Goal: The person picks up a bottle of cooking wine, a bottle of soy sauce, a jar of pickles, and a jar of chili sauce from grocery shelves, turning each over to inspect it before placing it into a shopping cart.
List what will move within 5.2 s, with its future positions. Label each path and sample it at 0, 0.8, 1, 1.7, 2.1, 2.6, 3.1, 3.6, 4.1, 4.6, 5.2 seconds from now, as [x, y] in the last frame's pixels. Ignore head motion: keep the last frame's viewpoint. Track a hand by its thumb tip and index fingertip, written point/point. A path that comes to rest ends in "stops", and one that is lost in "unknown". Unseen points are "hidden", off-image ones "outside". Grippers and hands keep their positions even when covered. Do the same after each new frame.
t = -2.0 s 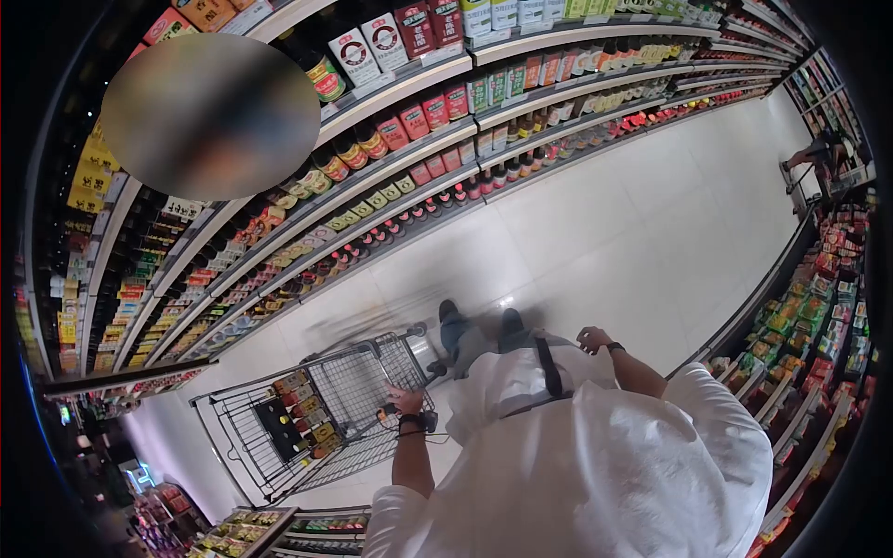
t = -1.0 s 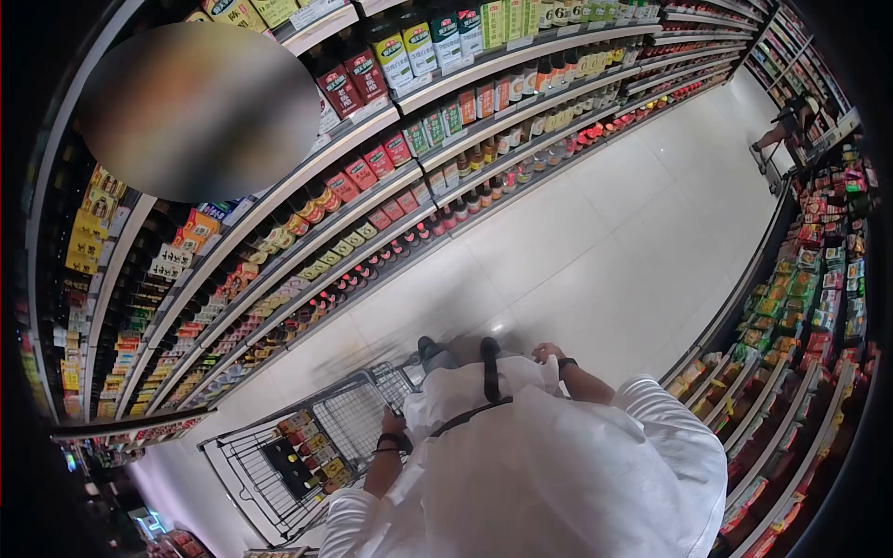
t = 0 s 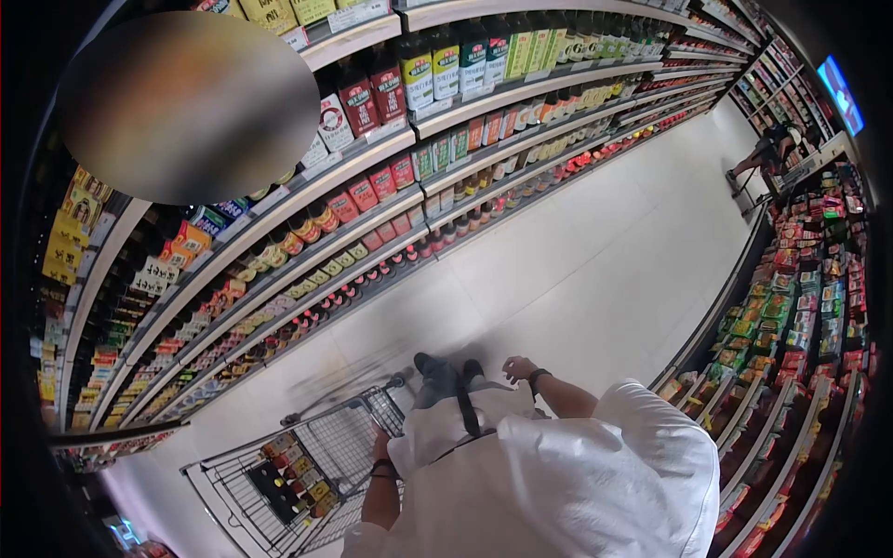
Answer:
metal shopping cart: [300, 472] [290, 452] [293, 444] [301, 416] [312, 414] [322, 409] [333, 405] [338, 400] [331, 413] stops
green-label sauce bottle: [423, 160] [423, 160] [423, 160] hidden hidden [437, 157] [429, 162] [424, 271] [388, 383] [378, 387] [391, 353]
left hand: [394, 433]/[369, 420] [382, 414]/[352, 397] [375, 398]/[347, 386] [374, 366]/[352, 366] [394, 352]/[373, 346] [426, 346]/[413, 337] [417, 396]/[412, 388] [418, 352]/[390, 338] [413, 396]/[407, 375] [357, 423]/[389, 376] [409, 387]/[390, 363]
right hand: [502, 368]/[503, 370] [478, 282]/[479, 283] [470, 283]/[471, 286] [445, 140]/[441, 143] [437, 140]/[436, 147] [422, 144]/[425, 154] [424, 155]/[428, 151] [413, 263]/[415, 256] [372, 356]/[355, 338] [394, 382]/[355, 355] [395, 347]/[368, 327]

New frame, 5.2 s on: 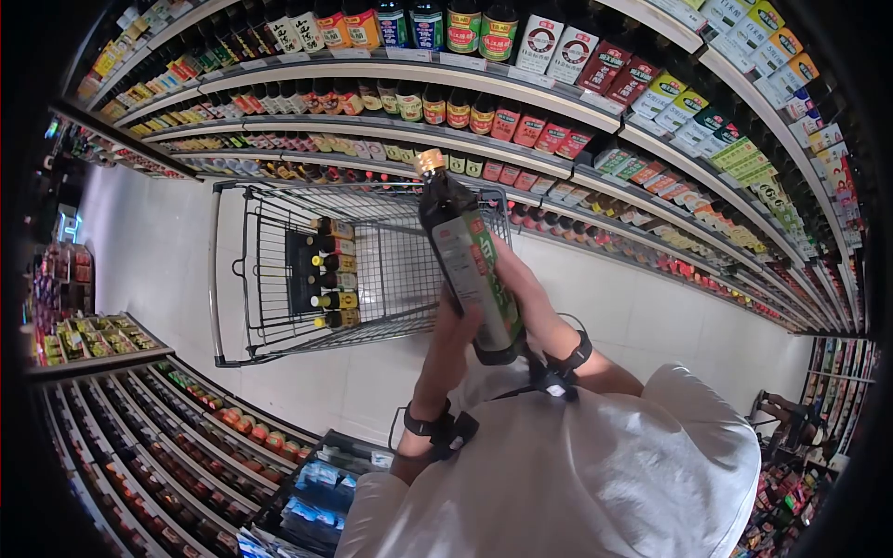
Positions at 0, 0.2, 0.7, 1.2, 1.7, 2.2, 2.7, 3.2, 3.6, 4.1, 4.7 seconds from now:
green-label sauce bottle: [472, 265] [481, 261] [483, 259] [479, 262] [482, 256] [457, 263] [439, 277] [437, 279] stops
left hand: [477, 308]/[469, 273] [510, 332]/[469, 274] [517, 350]/[473, 277] [520, 367]/[469, 276] [523, 362]/[470, 270] [450, 286]/[459, 266] [401, 294]/[464, 270] [401, 301]/[458, 278] [397, 301]/[456, 280] [384, 303]/[447, 273] [397, 300]/[463, 278]

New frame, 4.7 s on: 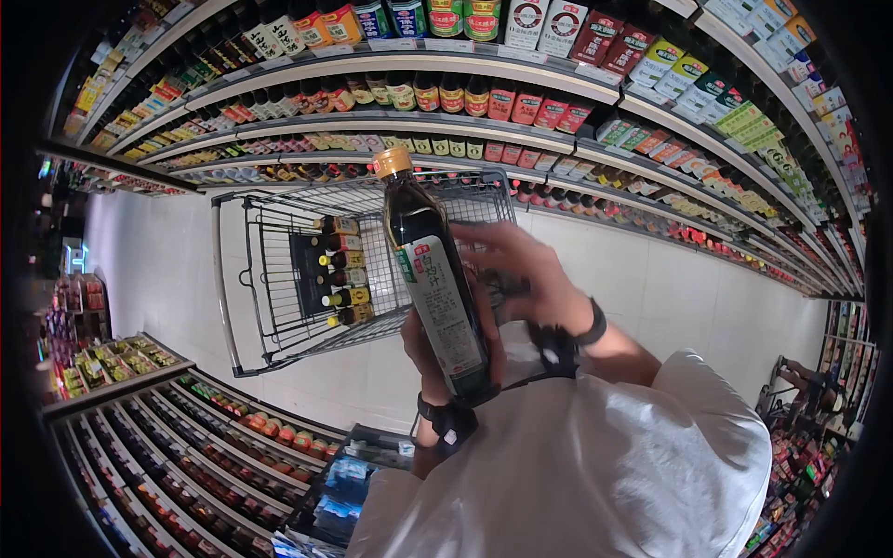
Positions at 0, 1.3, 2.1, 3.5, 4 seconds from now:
metal shopping cart: [363, 266] [363, 266] [435, 249] [451, 233] [474, 226]
green-label sauce bottle: [438, 282] [691, 289] [507, 276] [416, 209] [427, 205]
left hand: [401, 304]/[468, 275] [608, 325]/[626, 278] [501, 270]/[472, 265] [431, 206]/[423, 208] [432, 208]/[423, 208]
right hand: [485, 302]/[464, 243] [578, 302]/[562, 271] [598, 284]/[586, 266] [580, 247]/[582, 241] [580, 248]/[584, 241]

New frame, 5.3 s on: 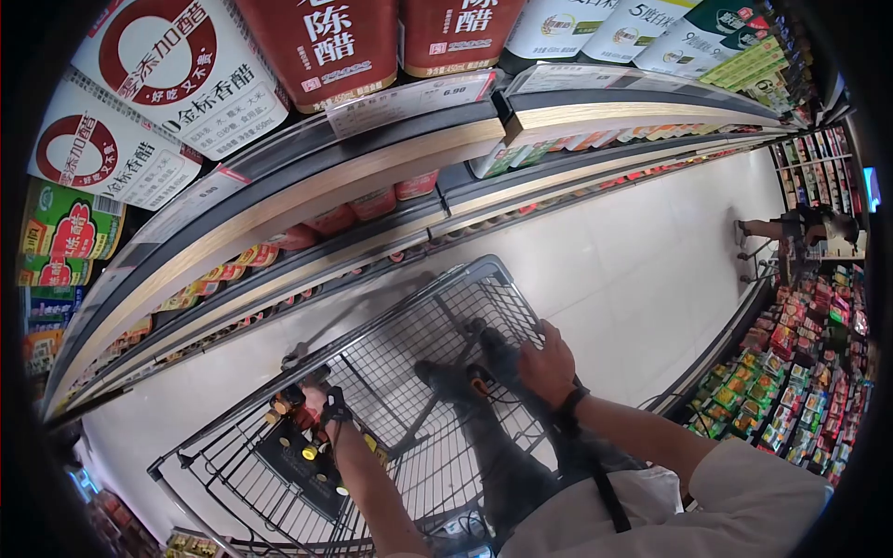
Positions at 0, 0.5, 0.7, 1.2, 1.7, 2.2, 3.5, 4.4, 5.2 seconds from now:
metal shopping cart: [370, 418] [367, 428] [379, 440] [383, 452] [386, 455] [401, 472] outside stops
orange-label sauce bottle: [605, 136] [605, 136] [605, 136] [605, 136] [600, 136] [655, 155] [713, 466] [717, 461] [724, 455]
left hand: [305, 361]/[298, 354] [313, 389]/[307, 382] [361, 412]/[360, 400] [497, 474]/[494, 465] [508, 480]/[499, 470] [517, 484]/[508, 472] [747, 519]/[753, 463] [756, 495]/[746, 476] [763, 498]/[746, 469]
right hand: [525, 358]/[527, 348] [524, 360]/[524, 347] [529, 365]/[529, 347] [645, 139]/[639, 130] [629, 101]/[625, 99] [691, 158]/[691, 161] [801, 401]/[766, 479] [800, 405]/[770, 472] [804, 397]/[779, 462]

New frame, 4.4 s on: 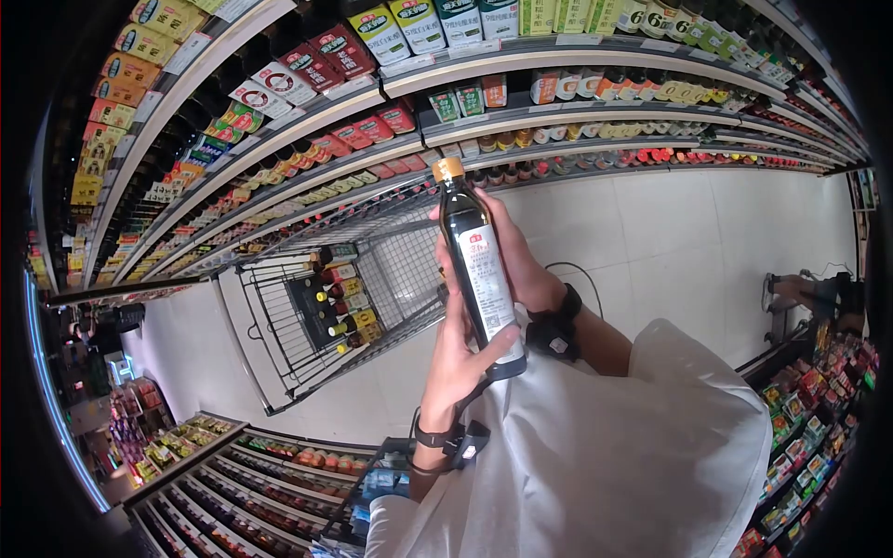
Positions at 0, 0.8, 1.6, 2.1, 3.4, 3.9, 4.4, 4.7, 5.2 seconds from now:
metal shopping cart: [349, 300] [349, 300] [349, 300] [349, 300] [349, 300] [349, 300] [349, 300] [337, 272] [352, 282]
orange-label sauce bottle: [480, 272] [491, 267] [472, 280] [468, 289] [452, 292] [451, 291] [424, 286] [388, 284] [355, 279]
left hand: [511, 328]/[487, 284] [534, 354]/[491, 279] [438, 293]/[473, 273] [432, 295]/[482, 287] [477, 312]/[450, 288] [475, 312]/[446, 293] [450, 300]/[425, 283] [402, 280]/[386, 280] [362, 278]/[354, 281]
right hand: [482, 190]/[431, 220] [489, 185]/[442, 217] [460, 213]/[450, 203] [454, 217]/[443, 192] [418, 286]/[436, 265] [419, 284]/[437, 266] [408, 295]/[417, 270] [447, 250]/[453, 221] [484, 256]/[487, 248]

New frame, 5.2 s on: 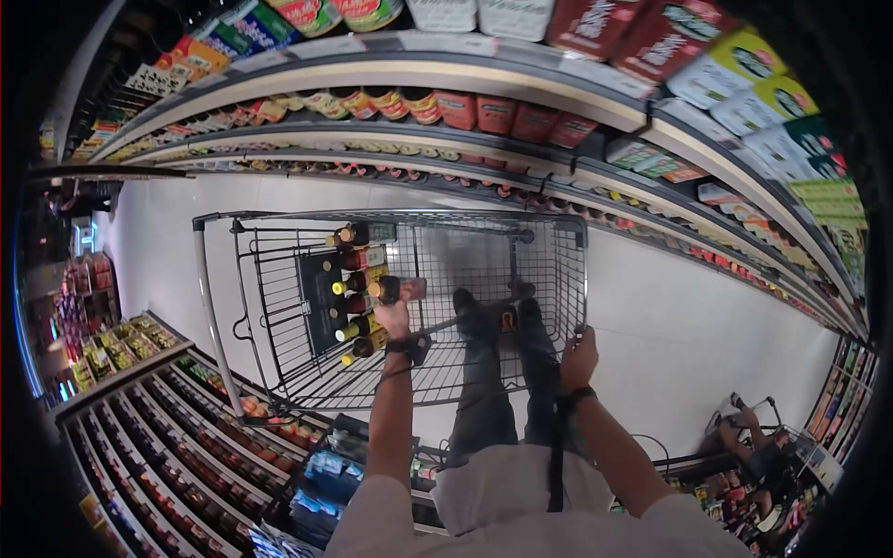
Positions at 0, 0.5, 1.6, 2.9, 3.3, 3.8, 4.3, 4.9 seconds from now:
metal shopping cart: [402, 307] [401, 305] [398, 310] [423, 304] [422, 318] [421, 345] [460, 328] [483, 358]
orange-label sauce bottle: [396, 290] [378, 255] [374, 258] [366, 254] stops
left hand: [407, 293]/[393, 292] [387, 255]/[374, 257] [380, 257]/[370, 251] [535, 351]/[531, 344] [545, 383]/[538, 380] [548, 388]/[555, 364] [584, 359]/[562, 333] [583, 380]/[555, 361]
right hand: [574, 338]/[580, 330] [573, 336]/[576, 329] [573, 336]/[576, 331] [576, 343]/[583, 334] [573, 345]/[581, 333] [632, 381]/[628, 379] [702, 335]/[702, 329] [709, 354]/[705, 351]

